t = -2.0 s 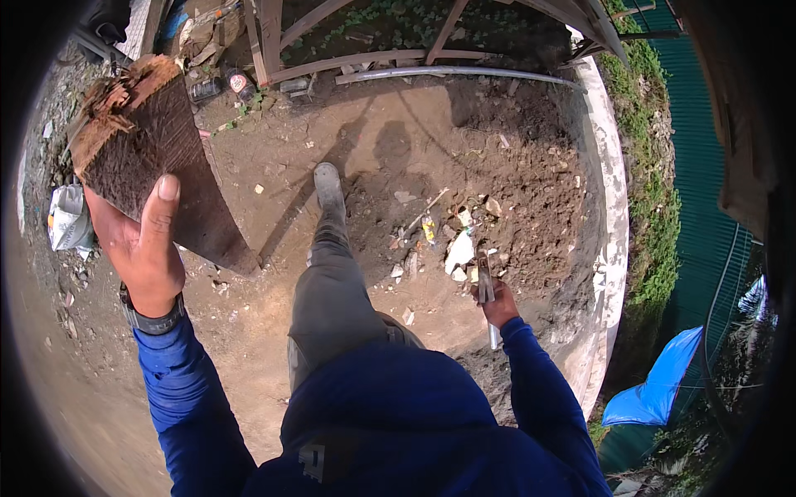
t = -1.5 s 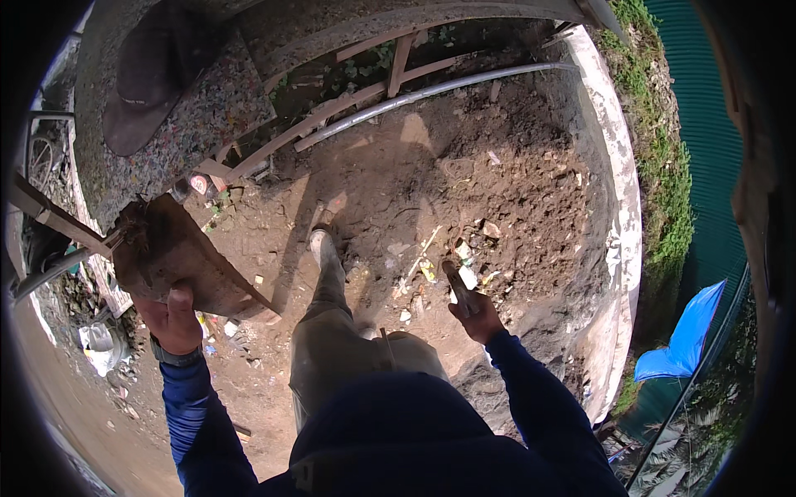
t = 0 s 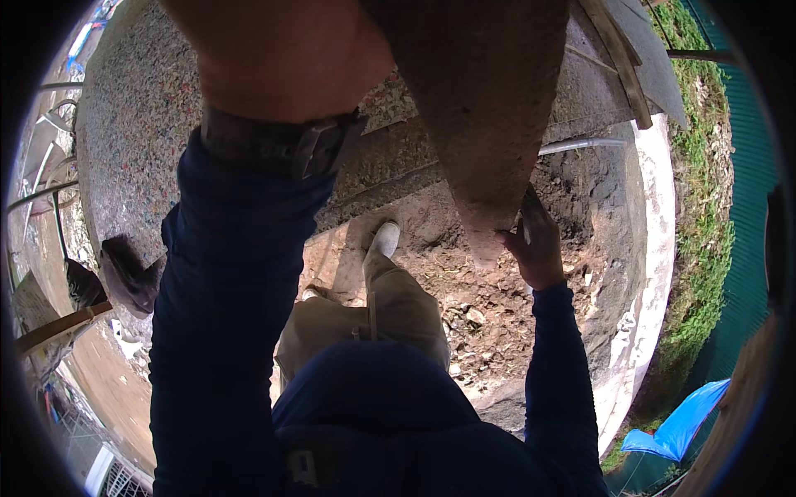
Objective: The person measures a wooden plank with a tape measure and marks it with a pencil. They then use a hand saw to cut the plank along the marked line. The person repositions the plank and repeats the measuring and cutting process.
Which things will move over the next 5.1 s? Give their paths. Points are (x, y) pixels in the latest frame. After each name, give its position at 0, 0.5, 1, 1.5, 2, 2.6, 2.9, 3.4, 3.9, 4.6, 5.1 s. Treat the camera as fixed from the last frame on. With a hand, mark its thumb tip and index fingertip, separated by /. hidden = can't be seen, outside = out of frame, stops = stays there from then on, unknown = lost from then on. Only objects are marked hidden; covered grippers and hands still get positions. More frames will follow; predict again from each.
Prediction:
long brown wooden plank: (485, 99) (559, 62) (477, 2) (483, 3) (491, 21) (498, 19) (482, 5) (482, 6) outside outside (486, 0)
metal-handled hammer: (532, 217) outside (485, 28) (488, 31) (505, 30) (555, 30) (547, 20) hidden hidden (470, 34) (470, 34)
right hand: (492, 233)/(515, 182) (563, 32)/(572, 13) (513, 59)/(523, 41) (518, 73)/(535, 45) (516, 79)/(529, 42) (535, 72)/(536, 49) (530, 69)/(533, 40) (523, 75)/(533, 57) (527, 22)/(528, 8) outside (346, 116)/(346, 108)

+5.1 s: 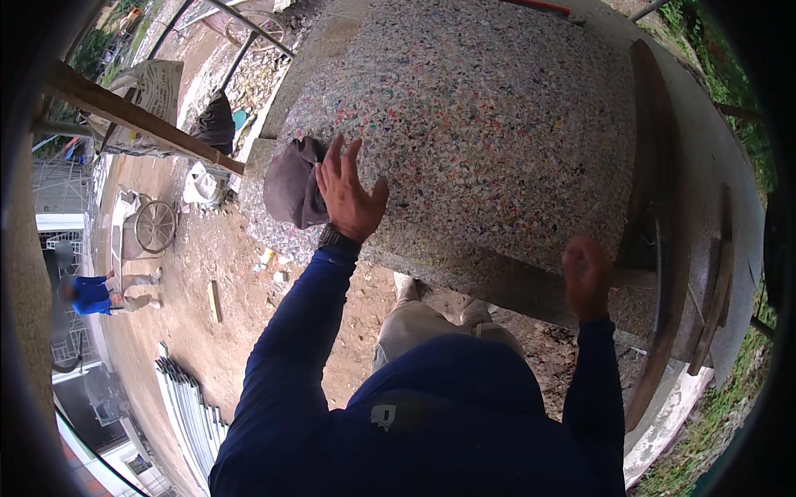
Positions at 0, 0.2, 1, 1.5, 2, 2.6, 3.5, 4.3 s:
dark purple-grey cap: (295, 181) (290, 174) (280, 123) hidden hidden (273, 141) stops
left hand: (380, 181)/(358, 140) (319, 193)/(303, 166) (292, 154)/(286, 137) (293, 303)/(290, 292) (323, 352)/(322, 345) (300, 329)/(301, 322) (286, 308)/(289, 303) (280, 305)/(284, 300)
right hand: (568, 257)/(572, 252) (557, 247)/(559, 250) (575, 233)/(581, 244) (491, 333)/(494, 332) (427, 452)/(428, 448) (406, 434)/(412, 425) (394, 410)/(403, 401) (399, 432)/(398, 431)

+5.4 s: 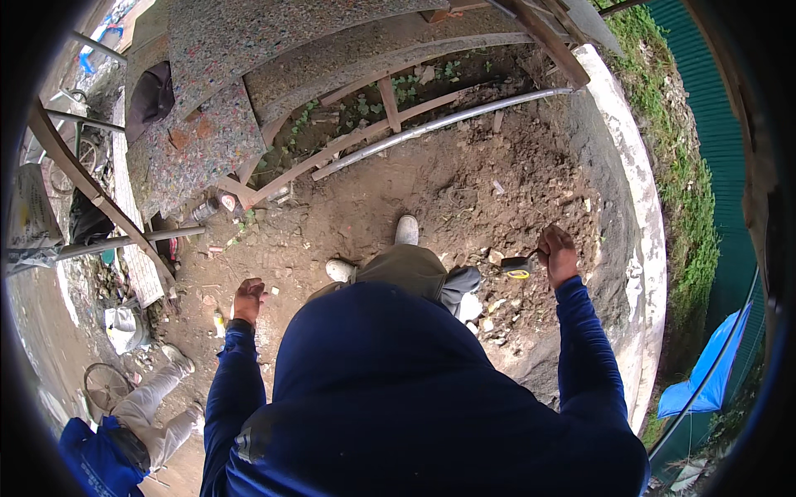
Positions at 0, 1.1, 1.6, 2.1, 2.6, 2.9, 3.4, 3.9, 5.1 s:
black and yellow tape measure: (515, 267) (306, 292) (307, 273) (312, 284) (310, 263) (355, 247) (338, 259) (322, 266) (618, 220)
left hand: (261, 286)/(261, 281) (296, 273)/(311, 275) (298, 250)/(312, 255) (302, 262)/(316, 265) (289, 246)/(308, 249) (324, 236)/(356, 233) (326, 262)/(333, 253) (299, 262)/(295, 267) (198, 129)/(202, 127)
right hand: (546, 229)/(547, 242) (448, 290)/(445, 286) (433, 288)/(428, 274) (425, 258)/(416, 254) (451, 254)/(447, 234) (354, 261)/(345, 227) (333, 277)/(337, 253) (317, 282)/(319, 262) (629, 232)/(627, 244)

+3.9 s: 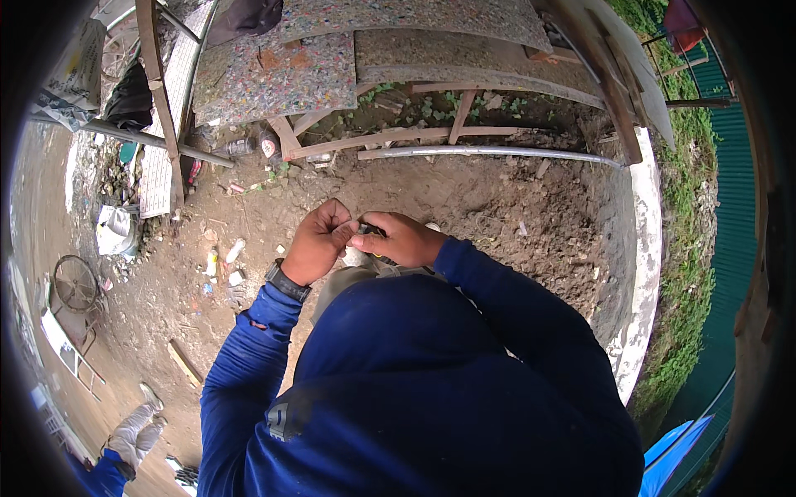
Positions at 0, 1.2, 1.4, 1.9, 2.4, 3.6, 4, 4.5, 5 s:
black and yellow tape measure: (371, 234) (636, 281) (638, 278) (626, 262) (608, 227) (573, 203) (572, 201) (567, 199) (553, 205)
left hand: (351, 221)/(345, 225) (285, 60)/(290, 59) (290, 66)/(297, 65) (321, 54)/(324, 54) (311, 54)/(314, 55) (267, 57)/(272, 56) stops
right hand: (362, 247)/(364, 230) (630, 302)/(624, 312) (633, 308)/(626, 315) (626, 273)/(620, 281) (606, 235)/(601, 245) (570, 196)/(567, 208) (568, 194)/(564, 207) (565, 192)/(560, 204) (553, 195)/(548, 207)

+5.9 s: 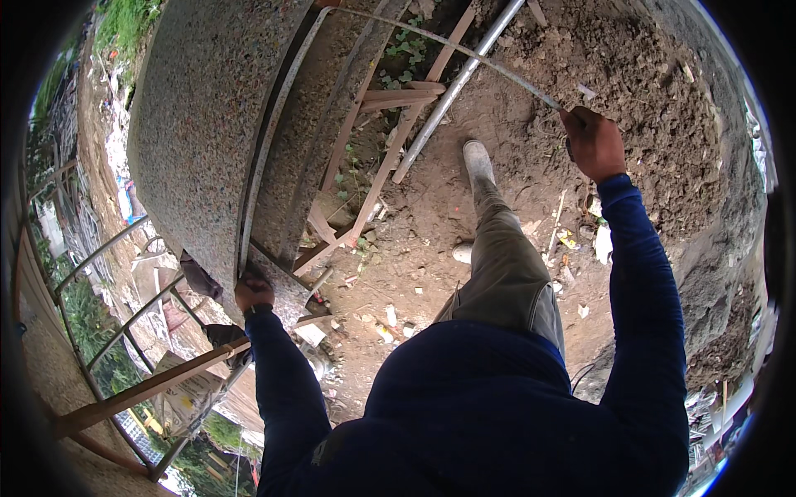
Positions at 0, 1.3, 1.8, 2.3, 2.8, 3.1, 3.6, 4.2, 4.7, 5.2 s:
black and yellow tape measure: (571, 121) (572, 117) (572, 118) (574, 116) (593, 155) (594, 264) (450, 277) (363, 105) (306, 103) (285, 170)
left hand: (244, 275)/(241, 273) (243, 275)/(241, 272) (243, 274)/(242, 273) (244, 274)/(242, 274) (248, 279)/(252, 279) (258, 286)/(264, 292) (364, 310)/(359, 277) (404, 143)/(341, 76) (340, 121)/(284, 77) (325, 191)/(257, 141)
right hand: (561, 113)/(570, 125) (562, 110)/(571, 125) (563, 111)/(572, 125) (564, 110)/(573, 124) (583, 151)/(592, 160) (586, 257)/(600, 251) (436, 302)/(432, 248) (336, 96)/(338, 75) outside outside

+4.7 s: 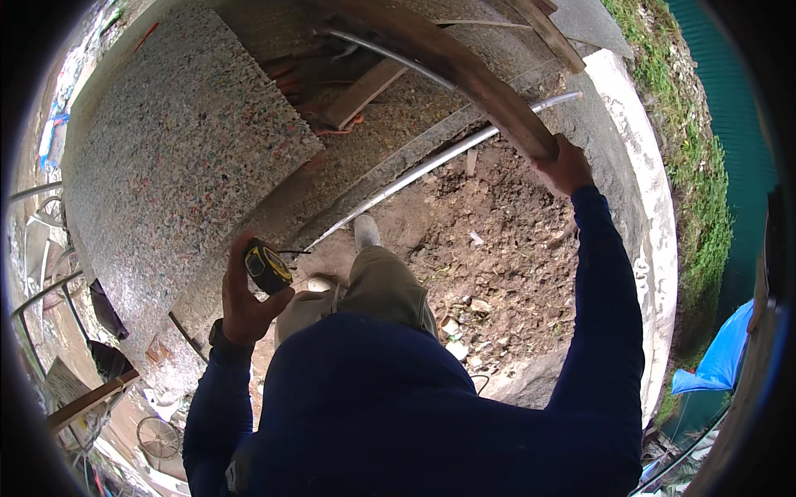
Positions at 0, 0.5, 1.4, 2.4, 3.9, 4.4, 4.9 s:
long brown wooden plank: (448, 62) (292, 132) (90, 210) (142, 107) (117, 320) stops
black and yellow tape measure: (266, 267) (241, 320) (215, 348) (348, 262) (146, 312) (102, 230) (188, 86)
left hand: (287, 293)/(254, 231) (268, 344)/(221, 286) (245, 360)/(180, 329) (140, 204)/(111, 195) (139, 378)/(143, 378) (137, 358)/(144, 362) (151, 373)/(151, 373)
right hand: (534, 162)/(551, 135) (326, 139)/(329, 147) (198, 343)/(194, 316) (335, 277)/(332, 246) (174, 294)/(161, 261) (152, 174)/(145, 145) (193, 102)/(188, 83)

